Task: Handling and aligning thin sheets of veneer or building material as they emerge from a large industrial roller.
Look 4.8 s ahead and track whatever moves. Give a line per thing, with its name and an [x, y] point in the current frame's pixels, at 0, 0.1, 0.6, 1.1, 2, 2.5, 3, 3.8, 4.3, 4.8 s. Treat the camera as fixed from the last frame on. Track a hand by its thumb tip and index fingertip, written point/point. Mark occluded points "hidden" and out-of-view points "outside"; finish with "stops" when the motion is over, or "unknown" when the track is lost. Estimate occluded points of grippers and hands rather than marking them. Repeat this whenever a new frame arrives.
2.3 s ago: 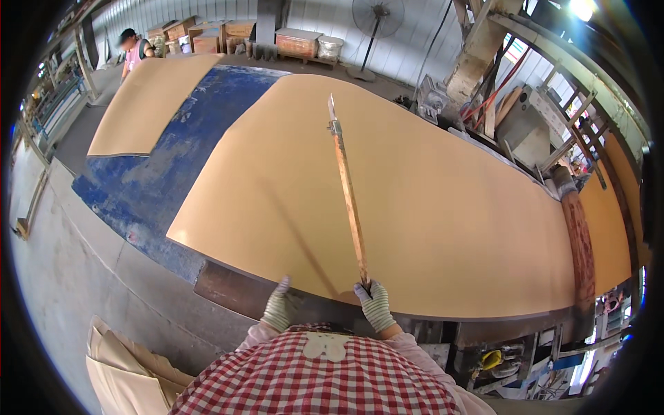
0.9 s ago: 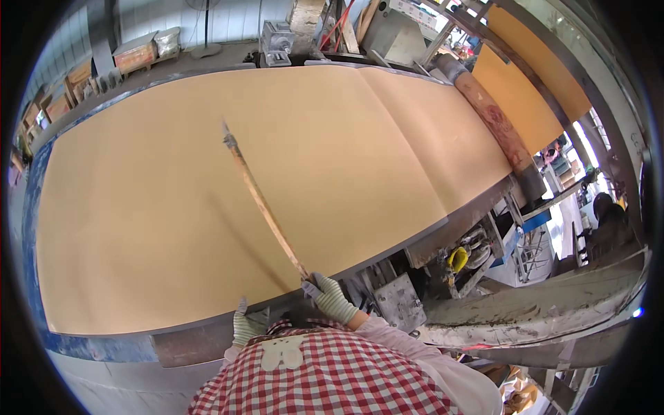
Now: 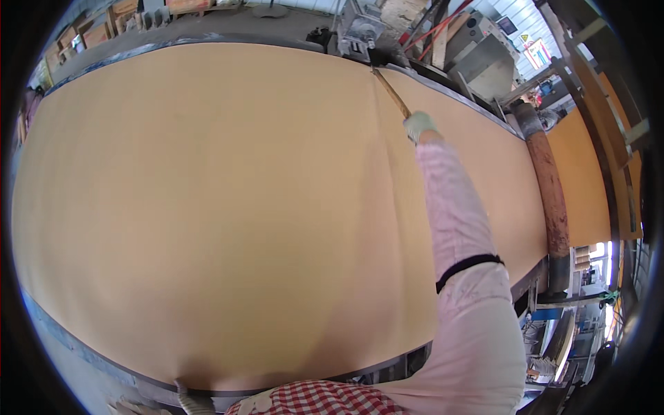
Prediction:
long wooden-handled knife: [392, 93] [390, 89] [369, 364] outside [227, 306] [256, 321] [259, 317] [350, 272] [419, 143] [375, 132]
tan sheet: [207, 207] [199, 213] [122, 343] hidden hidden hidden hidden hidden hidden hidden
tan sheet: hidden hidden [396, 354] [396, 354] [361, 373] [339, 327] [329, 313] [268, 287] [228, 217] [162, 238]
left hand: [175, 379]/[185, 376] [158, 375]/[169, 372] [105, 347]/[110, 341] [109, 353]/[105, 347] [178, 394]/[184, 372] [158, 361]/[171, 346] [178, 359]/[190, 350] [221, 369]/[234, 358] [224, 377]/[240, 372] [144, 373]/[152, 361]
right hand: [406, 119]/[410, 125] [406, 119]/[410, 123] outside outside [272, 369]/[276, 364] [297, 391]/[307, 382] [298, 390]/[308, 382] [352, 349]/[352, 347] [425, 188]/[431, 195] [411, 180]/[418, 184]

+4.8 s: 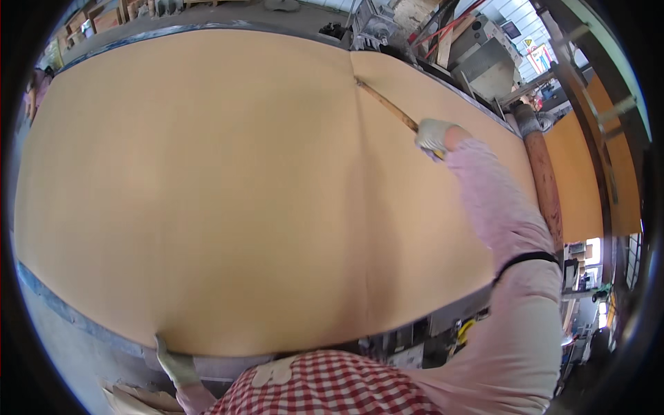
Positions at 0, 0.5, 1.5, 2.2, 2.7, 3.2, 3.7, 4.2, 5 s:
long wooden-handled knife: [390, 106] [334, 401] [314, 221] [311, 268] [329, 266] [342, 258] [409, 202] [396, 78] [350, 402]
tan sheet: [197, 187] [157, 206] hidden hidden hidden hidden hidden hidden hidden
tan sheet: hidden [399, 280] [330, 298] [363, 237] [295, 227] [291, 226] [267, 202] [245, 162] [143, 226]
left hand: [156, 335]/[165, 323] [104, 274]/[109, 269] [116, 362]/[104, 343] [176, 313]/[188, 298] [279, 331]/[286, 323] [245, 328]/[259, 319] [209, 336]/[224, 333] [214, 338]/[227, 339] [104, 289]/[110, 294]
right hand: [420, 147]/[425, 151] outside [321, 306]/[326, 303] [327, 347]/[334, 338] [335, 348]/[338, 341] [340, 344]/[343, 338] [403, 274]/[402, 277] [404, 104]/[409, 109] outside

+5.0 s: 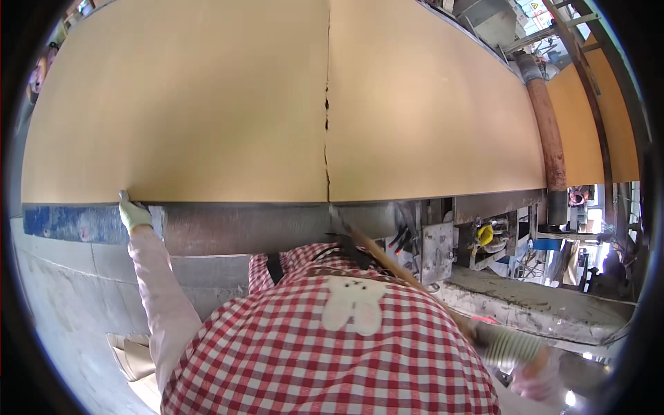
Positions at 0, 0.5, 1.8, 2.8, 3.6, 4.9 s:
long wooden-handled knife: [394, 268] [460, 94] [339, 120] [376, 105] [425, 45] [354, 305]
tan sheet: [182, 104] [121, 104] hidden hidden hidden hidden
tan sheet: [431, 114] [399, 87] [395, 96] [355, 80] [291, 36] [109, 82]
left hand: [121, 187]/[127, 192] [265, 175]/[278, 171] [213, 173]/[225, 167] [251, 165]/[258, 159] [240, 195]/[253, 188] [91, 184]/[88, 185]
right hand: [475, 347]/[476, 342] [450, 197]/[451, 197] [358, 217]/[363, 210] [381, 200]/[383, 198] [429, 80]/[433, 86] [406, 398]/[412, 391]

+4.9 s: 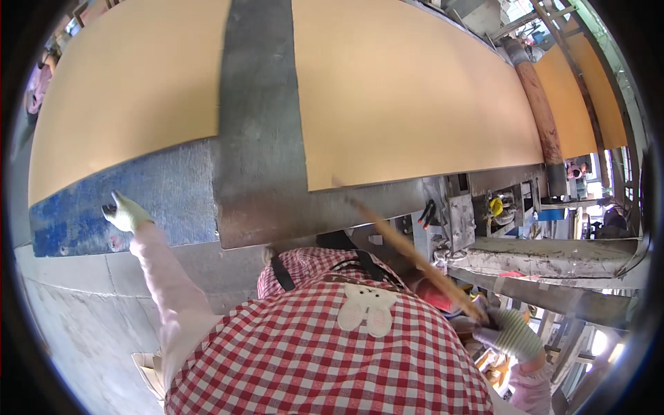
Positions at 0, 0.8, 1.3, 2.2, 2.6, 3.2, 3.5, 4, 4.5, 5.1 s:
long wooden-handled knife: [415, 258] [377, 96] [393, 98] [396, 109] [421, 101] [412, 15] [395, 6] [457, 208] [461, 93] [363, 86]
tan sheet: [410, 99] [441, 77] [440, 80] [402, 75] [361, 67] [324, 39] [310, 34] [240, 94] [178, 89] [178, 89]
tan sheet: hidden hidden hidden hidden hidden hidden hidden [460, 92] [424, 85] [455, 64]
left hand: [116, 195]/[111, 197] [341, 164]/[342, 160] [283, 167]/[295, 157] [354, 171]/[361, 173] [345, 174]/[353, 185] [302, 196]/[310, 197] [241, 199]/[252, 196] [162, 181]/[170, 185] [331, 181]/[343, 186] [243, 144]/[235, 135]
right hand: [478, 329]/[479, 324] [404, 173]/[404, 172] [415, 184]/[415, 177] [418, 188]/[417, 186] [436, 168]/[433, 169] [423, 37]/[426, 40] [416, 27]/[417, 28] [518, 251]/[518, 248] [479, 184]/[480, 184] [384, 153]/[387, 153]

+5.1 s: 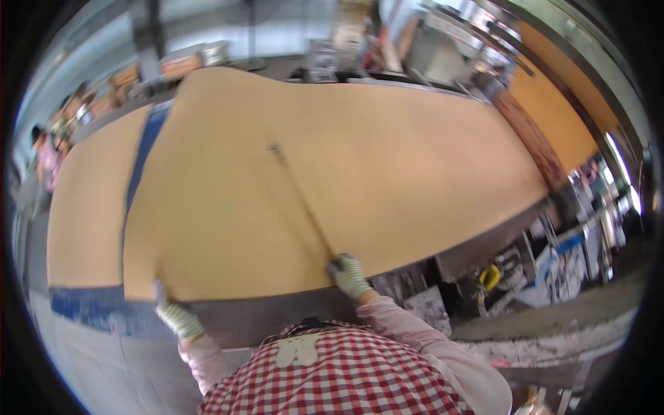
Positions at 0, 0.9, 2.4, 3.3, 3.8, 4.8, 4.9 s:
long wooden-handled knife: [303, 202] [285, 226] [391, 138] [365, 218] [404, 267] [294, 219] [296, 220]
tan sheet: [316, 187] [337, 193] [277, 135] [196, 221] hidden hidden hidden
tan sheet: hidden hidden hidden [346, 191] [346, 191] [270, 200] [273, 200]
left hand: [166, 280]/[169, 270] [235, 290]/[247, 282] [245, 297]/[261, 298] [174, 303]/[183, 305] [184, 306]/[181, 305] [254, 296]/[269, 287] [262, 294]/[277, 285]
right hand: [331, 266]/[337, 264] [321, 300]/[325, 294] [404, 180]/[410, 184] [436, 254]/[440, 256] [453, 357]/[455, 350] [339, 283]/[344, 283] [340, 285]/[345, 286]

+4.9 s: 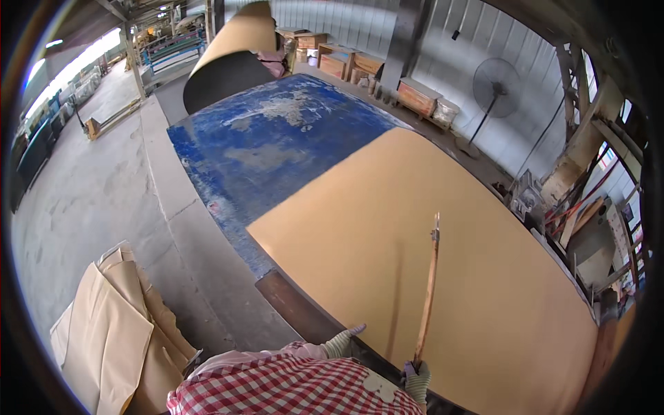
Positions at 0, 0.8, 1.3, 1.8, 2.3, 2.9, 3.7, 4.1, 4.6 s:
long wooden-handled knife: [430, 296] [438, 306] [444, 303] [503, 306] [527, 237] [470, 335] [485, 320] [489, 318] [420, 296]
tan sheet: [436, 270] [468, 296] [457, 279] [446, 256] [441, 226] [366, 230] [308, 127] stops
tan sheet: hidden hidden hidden hidden hidden [504, 308] [480, 284] [467, 271] [442, 269]
left hand: [358, 318]/[367, 322] [356, 315]/[363, 325] [338, 300]/[341, 312] [328, 306]/[333, 315] [340, 320]/[342, 327] [281, 249]/[281, 261] [351, 293]/[359, 300] [306, 240]/[308, 243] [356, 321]/[359, 326]
right hand: [408, 363]/[409, 366] [402, 371]/[404, 370] [412, 370]/[409, 371] [477, 356]/[474, 360] [526, 259]/[529, 264] [490, 396]/[489, 400] [454, 399]/[457, 396] [460, 370]/[465, 372] [401, 361]/[403, 364]

